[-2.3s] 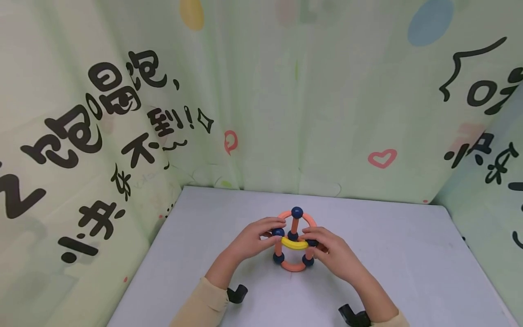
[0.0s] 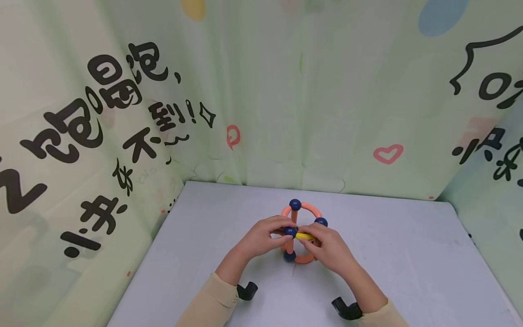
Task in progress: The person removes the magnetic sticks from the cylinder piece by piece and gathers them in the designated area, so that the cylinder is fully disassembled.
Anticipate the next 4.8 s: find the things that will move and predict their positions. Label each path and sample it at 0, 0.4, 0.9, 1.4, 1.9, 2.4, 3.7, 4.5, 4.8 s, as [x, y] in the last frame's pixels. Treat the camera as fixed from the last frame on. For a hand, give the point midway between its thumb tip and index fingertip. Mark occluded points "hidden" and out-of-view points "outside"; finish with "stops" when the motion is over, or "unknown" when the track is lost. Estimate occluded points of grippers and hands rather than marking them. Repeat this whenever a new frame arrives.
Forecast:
left hand: [301, 231] [299, 230] [299, 229] [300, 229] [299, 229] [298, 230] [290, 216] [310, 232] [312, 234]
right hand: [304, 235] [308, 236] [308, 238] [311, 241] [329, 212] [326, 216] [320, 223] stops

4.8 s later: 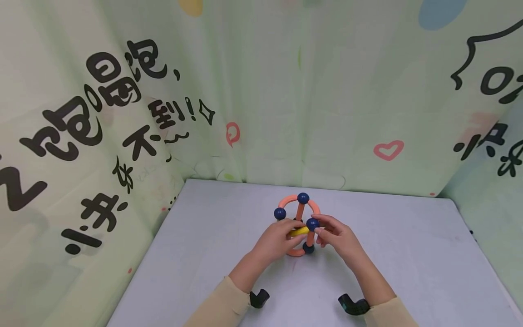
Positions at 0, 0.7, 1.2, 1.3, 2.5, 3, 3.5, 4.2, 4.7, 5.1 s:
yellow curved magnetic stick: [298, 232] [295, 231] [284, 229] [277, 228] [247, 220] [247, 221] [245, 220] stops
left hand: [312, 231] [310, 230] [298, 229] [292, 227] [259, 220] [259, 219] [273, 205] [289, 212] [289, 208] [288, 206]

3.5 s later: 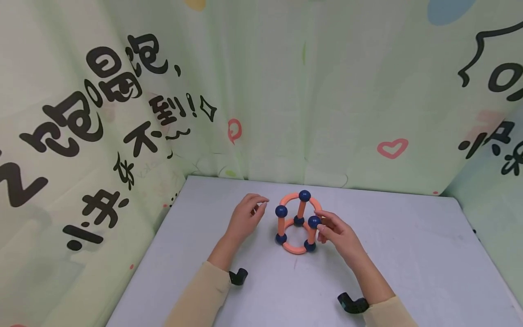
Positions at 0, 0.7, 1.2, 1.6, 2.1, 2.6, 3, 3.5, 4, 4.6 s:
dark blue magnetic ball: [314, 222] [314, 223] [309, 224] [305, 225] stops
pink straight magnetic stick: [311, 236] [311, 236] [308, 238] [303, 239] stops
left hand: [274, 203] [291, 210] [290, 206] [290, 204] [288, 203] [303, 218] [314, 224] stops
right hand: [321, 216] [321, 217] [320, 220] [317, 223] [315, 225] [315, 225] [318, 223] [323, 205] [317, 205] [317, 205]

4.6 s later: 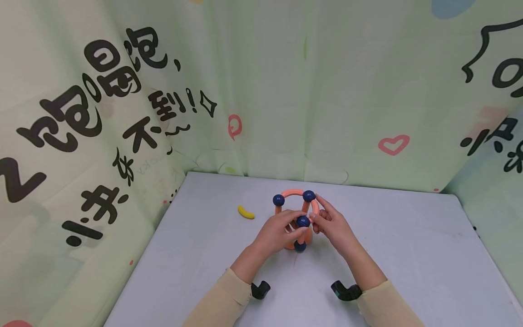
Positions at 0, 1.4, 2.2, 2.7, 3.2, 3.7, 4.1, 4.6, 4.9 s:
dark blue magnetic ball: [303, 222] [303, 222] [303, 223] [302, 221] [301, 219] [300, 218] [284, 217] [252, 214] [247, 217]
left hand: [314, 222] [312, 221] [312, 222] [313, 222] [312, 219] [310, 218] [295, 215] [263, 213] [258, 216]

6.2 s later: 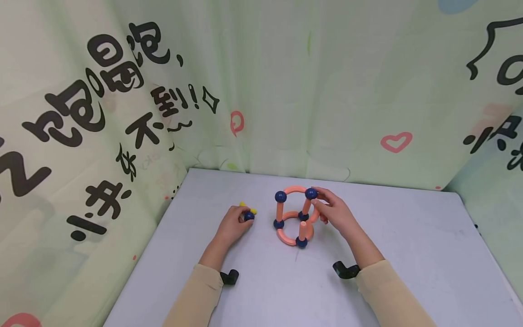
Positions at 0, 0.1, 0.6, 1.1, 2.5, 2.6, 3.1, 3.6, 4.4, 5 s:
pink straight magnetic stick: [302, 231] [302, 231] [302, 231] [302, 231] [302, 231] [302, 231] [302, 230] [300, 229] [286, 228] [244, 221]
left hand: [259, 214] [259, 214] [274, 212] [302, 220] [312, 226] [312, 226] [311, 227] [309, 226] [295, 222] [254, 208]
right hand: [316, 193] [316, 193] [317, 193] [329, 205] [308, 239] stops

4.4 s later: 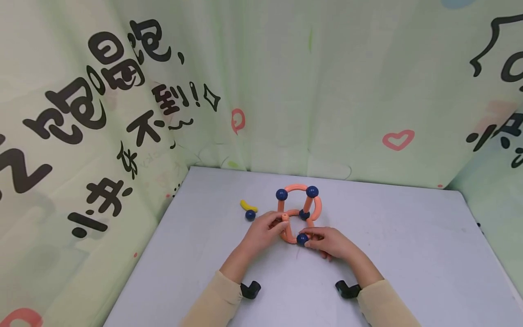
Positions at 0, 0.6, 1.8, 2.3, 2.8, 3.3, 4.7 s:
pink straight magnetic stick: [287, 226] [245, 219] [238, 223] stops
left hand: [296, 220] [255, 207] [249, 209] [251, 197] [281, 188] [296, 189] [296, 191]
right hand: [308, 237] [308, 237] [308, 237] [308, 237] [308, 237] [308, 237] [329, 196]

